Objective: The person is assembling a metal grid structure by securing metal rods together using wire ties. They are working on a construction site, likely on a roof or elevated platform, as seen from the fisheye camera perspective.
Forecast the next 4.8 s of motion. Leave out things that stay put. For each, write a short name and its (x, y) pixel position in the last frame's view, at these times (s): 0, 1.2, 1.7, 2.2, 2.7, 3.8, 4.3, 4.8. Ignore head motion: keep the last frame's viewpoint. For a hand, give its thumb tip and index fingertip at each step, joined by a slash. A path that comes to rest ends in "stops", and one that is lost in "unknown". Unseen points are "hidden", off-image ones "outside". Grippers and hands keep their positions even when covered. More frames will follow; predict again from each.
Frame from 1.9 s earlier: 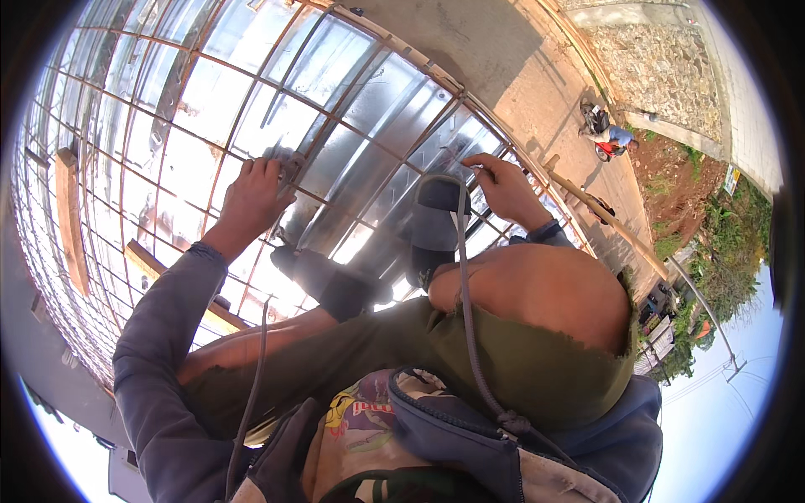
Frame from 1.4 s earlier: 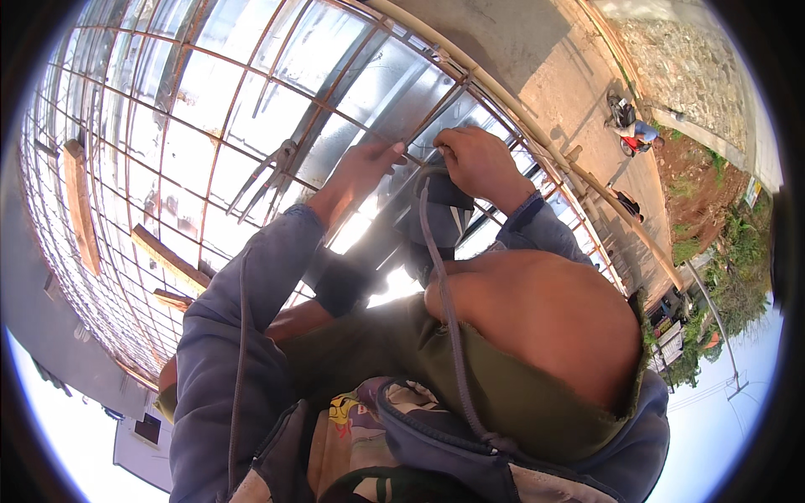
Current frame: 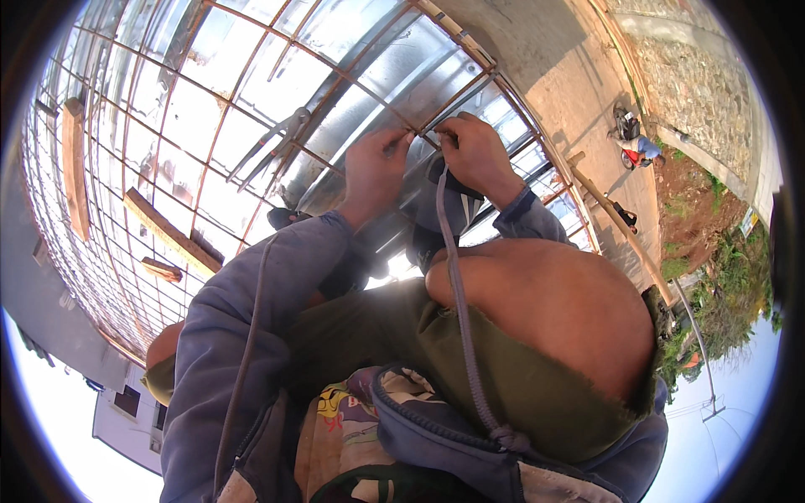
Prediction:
metal pincers with dark handles: (274, 143) (274, 143) (274, 143) (284, 123) (274, 119) (480, 143) (465, 147) (454, 181)
left hand: (408, 137)/(405, 132) (416, 145)/(426, 136) (430, 138)/(427, 131) (313, 146)/(301, 99) (277, 111)/(286, 67) (440, 143)/(450, 155) (457, 154)/(470, 164) (453, 187)/(455, 175)
right hand: (445, 136)/(442, 130) (440, 160)/(437, 156) (454, 143)/(451, 135) (409, 167)/(406, 158) (379, 151)/(385, 131) (520, 178)/(532, 158) (504, 180)/(517, 158) (458, 190)/(487, 224)

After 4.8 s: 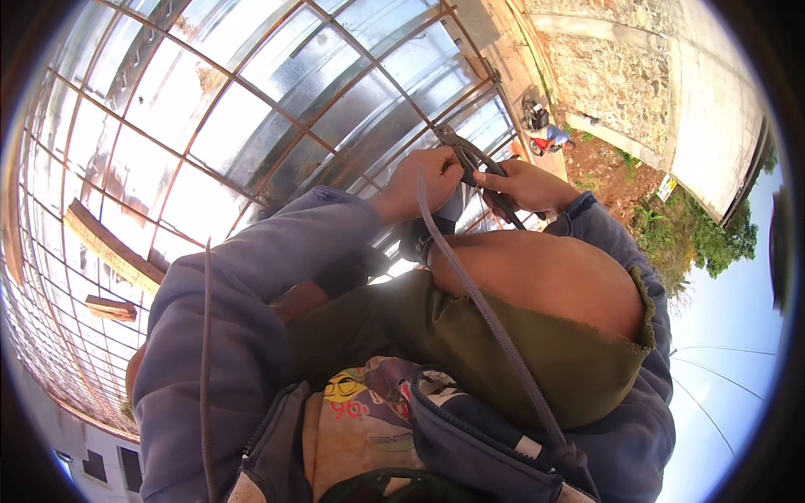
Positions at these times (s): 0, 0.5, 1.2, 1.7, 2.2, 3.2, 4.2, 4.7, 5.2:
metal pincers with dark handles: (479, 169) (495, 152) (483, 166) (481, 147) (486, 158) (485, 153) (476, 172) (485, 166) (479, 174)
left hand: (457, 176)/(454, 166) (502, 161)/(500, 152) (487, 176)/(492, 169) (500, 162)/(515, 139) (482, 171)/(485, 161) (499, 163)/(501, 150) (487, 184)/(491, 179) (490, 180)/(494, 171) (486, 192)/(489, 182)
right hand: (475, 177)/(495, 205) (514, 168)/(523, 144) (498, 199)/(496, 201) (516, 157)/(517, 152) (515, 168)/(518, 157) (511, 177)/(519, 167) (489, 214)/(499, 193) (515, 184)/(520, 173) (484, 213)/(497, 205)

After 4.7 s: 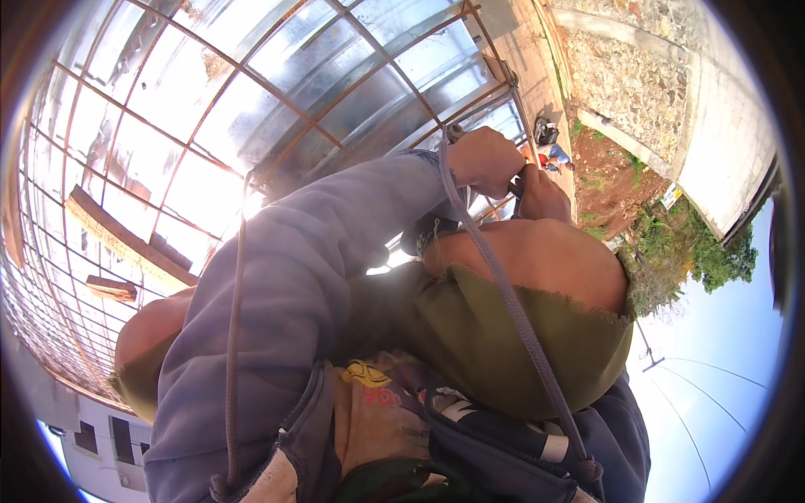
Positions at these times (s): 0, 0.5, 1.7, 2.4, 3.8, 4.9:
metal pincers with dark handles: (493, 170) (486, 178) (477, 160) (364, 138) (276, 87) (276, 87)
left hand: (496, 184)/(501, 175) (491, 196)/(495, 186) (471, 164)/(455, 164) (416, 152)/(395, 136) (465, 97)/(458, 88) (475, 105)/(466, 93)
right hand: (521, 190)/(527, 179) (487, 217)/(501, 209) (500, 180)/(478, 172) (494, 139)/(492, 131) (497, 125)/(489, 123) (499, 90)/(503, 90)

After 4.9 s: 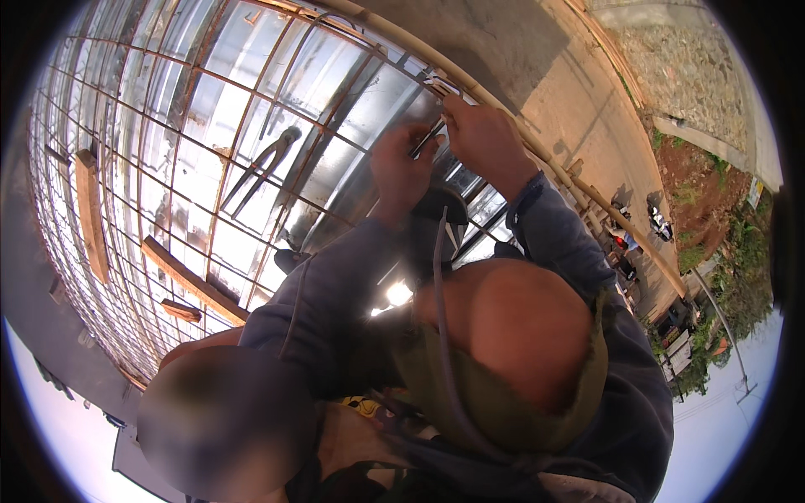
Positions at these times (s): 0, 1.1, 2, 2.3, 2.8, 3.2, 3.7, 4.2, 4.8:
metal pincers with dark handles: (263, 167) (255, 154) (483, 142) (490, 145) (488, 169) (496, 180) (500, 153) (489, 176) (506, 140)
left hand: (438, 140)/(425, 131) (258, 161)/(261, 138) (463, 137)/(473, 134) (472, 140)/(484, 143) (489, 205)/(496, 210) (501, 187)/(496, 164) (513, 162)/(508, 145) (509, 192)/(517, 181) (516, 154)/(531, 130)
right hand: (447, 118)/(454, 116) (518, 192)/(524, 178) (534, 170)/(538, 154) (520, 166)/(533, 145) (493, 204)/(513, 212) (503, 164)/(490, 192) (538, 152)/(534, 143) (489, 217)/(499, 221) (550, 140)/(550, 132)

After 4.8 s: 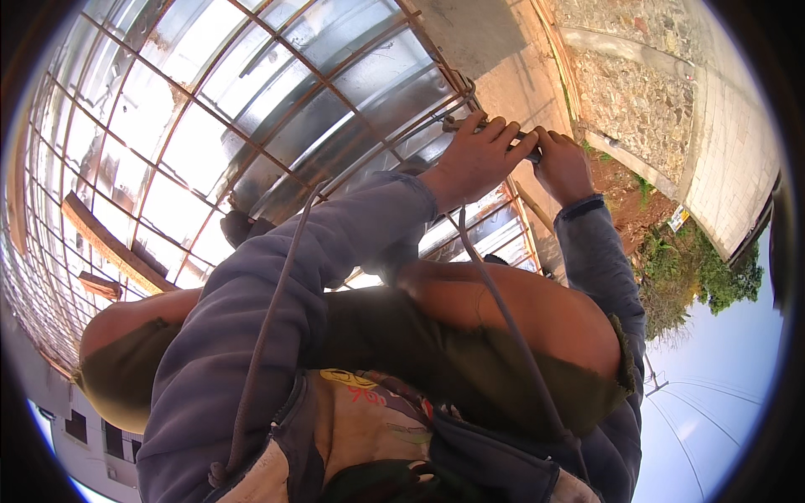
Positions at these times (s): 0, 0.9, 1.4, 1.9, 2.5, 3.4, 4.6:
metal pincers with dark handles: (496, 136) (485, 164) (487, 155) (485, 151) (453, 175) (459, 156) (321, 45)
left hand: (507, 153)/(529, 135) (500, 180)/(513, 170) (505, 170)/(511, 163) (496, 165)/(506, 153) (455, 190)/(457, 179) (104, 225)/(101, 220) (104, 194)/(79, 201)
right hand: (534, 145)/(537, 139) (493, 223)/(506, 221) (502, 205)/(509, 199) (499, 182)/(512, 173) (457, 212)/(461, 209) (480, 186)/(485, 170) (367, 95)/(384, 63)

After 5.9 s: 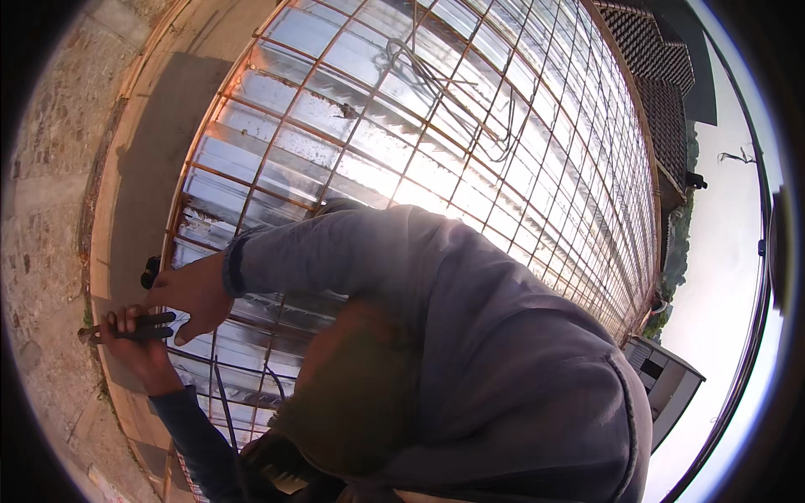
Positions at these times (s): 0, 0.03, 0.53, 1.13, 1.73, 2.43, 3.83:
metal pincers with dark handles: (130, 329) (125, 329) (193, 351) (203, 352) (262, 379) (270, 394) (284, 367)
thin hooked metal rod: hidden hidden (438, 76) (373, 54) (264, 37) (205, 246) (179, 258)
left hand: (105, 317)/(115, 322) (100, 312)/(110, 319) (202, 346)/(204, 357) (217, 355)/(227, 359) (279, 396)/(275, 382) (283, 404)/(280, 408) (291, 362)/(295, 371)
right hand: (179, 335)/(153, 304) (181, 323)/(159, 290) (457, 123)/(460, 118) (275, 139)/(277, 130) (377, 6)/(385, 2) (174, 244)/(166, 232) (174, 263)/(173, 259)

